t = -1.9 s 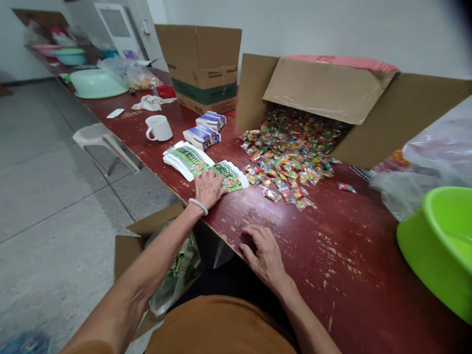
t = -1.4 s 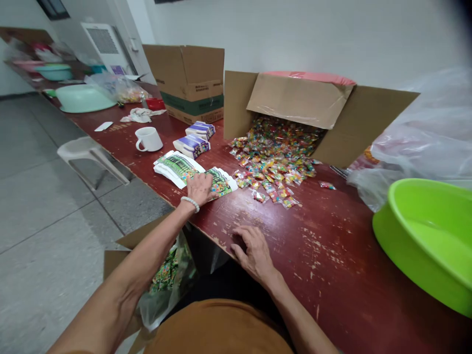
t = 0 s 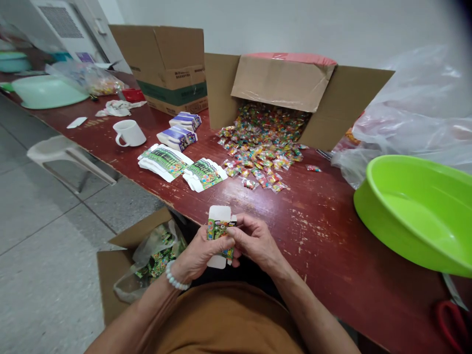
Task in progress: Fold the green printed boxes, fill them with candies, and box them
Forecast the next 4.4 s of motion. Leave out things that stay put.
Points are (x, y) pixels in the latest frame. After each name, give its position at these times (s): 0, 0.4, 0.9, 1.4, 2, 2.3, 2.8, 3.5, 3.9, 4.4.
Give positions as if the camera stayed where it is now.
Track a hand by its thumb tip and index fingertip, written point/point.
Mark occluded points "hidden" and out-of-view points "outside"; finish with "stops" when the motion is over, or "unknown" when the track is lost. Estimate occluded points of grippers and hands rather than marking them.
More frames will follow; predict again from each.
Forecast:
green printed candy box: (220, 236) (230, 229) (231, 243) (225, 250) (225, 242) (226, 240) (212, 263) (214, 240) (214, 244) (216, 245)
left hand: (238, 240)/(236, 242) (232, 231)/(219, 208) (233, 230)/(232, 226) (226, 220)/(242, 234) (225, 216)/(242, 235) (226, 210)/(240, 217) (214, 261)/(217, 247) (218, 254)/(225, 239) (215, 222)/(228, 230) (212, 214)/(231, 223)
right hand: (228, 229)/(224, 225) (236, 220)/(243, 205) (238, 223)/(242, 208) (232, 228)/(234, 227) (232, 224)/(229, 227) (232, 227)/(226, 222) (247, 188)/(249, 187) (223, 230)/(221, 221) (228, 223)/(229, 216) (225, 229)/(224, 233)

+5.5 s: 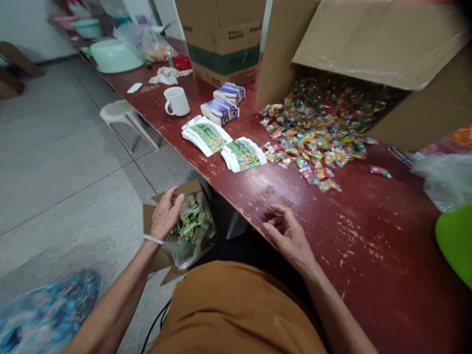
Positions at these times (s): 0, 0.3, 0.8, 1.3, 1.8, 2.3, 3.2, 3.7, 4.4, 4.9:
green printed candy box: (246, 153) (246, 153) (246, 151) (263, 212) (263, 226) (264, 216) (268, 219) (268, 234) (263, 225) (260, 227)
left hand: (184, 195)/(181, 187) (244, 165)/(239, 154) (247, 161)/(238, 154) (266, 224)/(262, 213) (274, 252)/(280, 242) (282, 232)/(279, 222) (272, 219)/(259, 190) (275, 219)/(269, 207) (270, 200)/(281, 210) (267, 201)/(274, 202)
right hand: (265, 223)/(269, 208) (270, 220)/(269, 212) (272, 219)/(269, 214) (281, 196)/(279, 187) (271, 225)/(277, 187) (275, 211)/(268, 206) (283, 208)/(281, 198) (279, 213)/(277, 211) (273, 208)/(271, 209) (270, 220)/(265, 210)

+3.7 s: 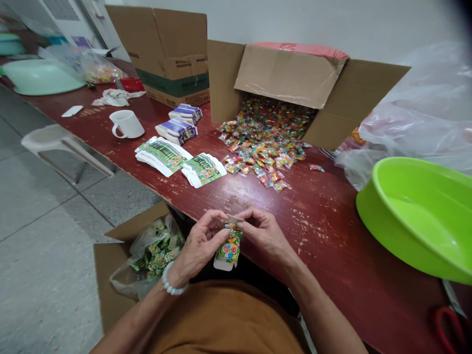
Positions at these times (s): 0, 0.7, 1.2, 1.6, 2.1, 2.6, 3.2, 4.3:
green printed candy box: (229, 246) (226, 237) (224, 238) (215, 263) (203, 246) (219, 248) (215, 250) (199, 259)
yellow wrapped candy: (280, 185) (280, 185) (280, 185) (281, 183) (251, 207) hidden hidden hidden
left hand: (231, 230)/(226, 220) (226, 212)/(241, 219) (225, 214)/(235, 213) (213, 256)/(211, 255) (212, 249)/(214, 239) (226, 231)/(231, 230) (213, 214)/(233, 220) (199, 227)/(212, 230)
right hand: (235, 223)/(235, 221) (230, 220)/(230, 220) (229, 232)/(223, 223) (281, 180)/(283, 179) (254, 201)/(255, 202) (239, 218)/(233, 218) (225, 232)/(222, 236) (205, 273)/(203, 233)

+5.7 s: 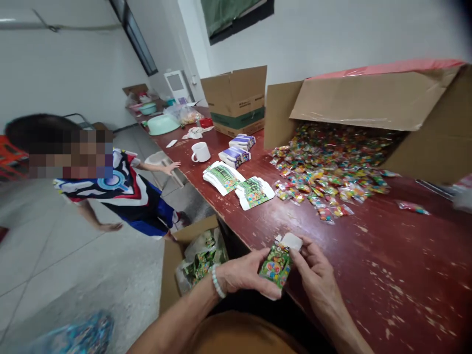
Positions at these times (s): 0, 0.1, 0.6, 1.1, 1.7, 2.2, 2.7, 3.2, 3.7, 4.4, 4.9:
green printed candy box: (277, 265) (271, 274) (261, 259) (271, 260) (266, 266) (263, 265) (267, 258) (273, 268) (245, 311) (264, 251) (264, 255)
red wrapped candy: hidden hidden hidden hidden hidden (331, 214) (331, 214) (331, 214) (320, 211) (280, 241) hidden
left hand: (283, 290)/(284, 272) (277, 306)/(292, 305) (277, 287)/(277, 284) (274, 255)/(263, 238) (271, 248)/(270, 247) (266, 234)/(280, 246) (268, 229)/(289, 243) (281, 237)/(284, 235) (246, 324)/(257, 299) (269, 261)/(274, 250) (274, 242)/(278, 244)
right hand: (291, 249)/(289, 237) (283, 253)/(280, 241) (266, 253)/(269, 226) (278, 244)/(278, 228) (279, 243)/(279, 250) (278, 245)/(271, 244) (278, 235)/(276, 240) (281, 243)/(275, 239) (319, 216)/(321, 215) (285, 240)/(278, 244) (281, 239)/(279, 232)

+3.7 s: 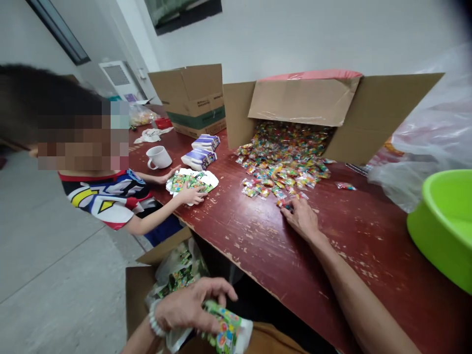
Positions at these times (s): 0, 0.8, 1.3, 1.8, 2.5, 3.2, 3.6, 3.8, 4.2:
green printed candy box: (225, 328) (239, 256) (239, 261) (238, 256) (233, 261) (233, 272) (233, 274) (233, 274) (237, 270)
red wrapped candy: (284, 204) (250, 244) hidden hidden hidden hidden hidden hidden hidden
left hand: (226, 345)/(236, 310) (243, 267)/(247, 254) (246, 245)/(251, 245) (239, 235)/(248, 243) (233, 236)/(244, 235) (236, 241)/(246, 238) (229, 236)/(251, 238) (229, 236)/(251, 238) (233, 240)/(247, 241)
right hand: (284, 208)/(286, 207) (256, 240)/(250, 246) (252, 240)/(250, 234) (247, 241)/(250, 229) (242, 249)/(242, 252) (236, 253)/(233, 253) (232, 253)/(234, 257) (233, 253)/(234, 258) (232, 289)/(233, 247)

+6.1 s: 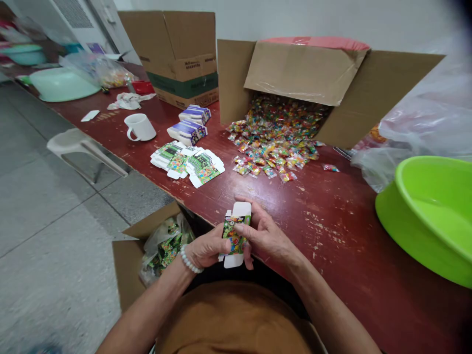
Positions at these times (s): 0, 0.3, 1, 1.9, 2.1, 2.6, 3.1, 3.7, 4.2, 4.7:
green printed candy box: (235, 235) (232, 229) (242, 226) (240, 236) (241, 233) (240, 231) (234, 218) (241, 224) (236, 228) (234, 235)
red and yellow wrapped candy: (287, 176) (287, 176) (287, 176) (287, 176) (287, 176) (287, 176) (287, 175) (251, 202) hidden hidden
left hand: (231, 247)/(251, 243) (242, 241)/(245, 249) (243, 228)/(234, 206) (241, 211)/(253, 219) (238, 208)/(254, 225) (243, 207)/(252, 209) (236, 217)/(233, 202) (245, 233)/(237, 221) (239, 209)/(246, 213) (234, 203)/(250, 212)
right hand: (236, 227)/(236, 201) (237, 227)/(241, 197) (250, 215)/(251, 208) (248, 217)/(246, 220) (246, 215)/(245, 216) (245, 221)/(241, 219) (286, 175)/(290, 175) (250, 198)/(252, 199) (253, 205)/(250, 207) (241, 222)/(235, 223)

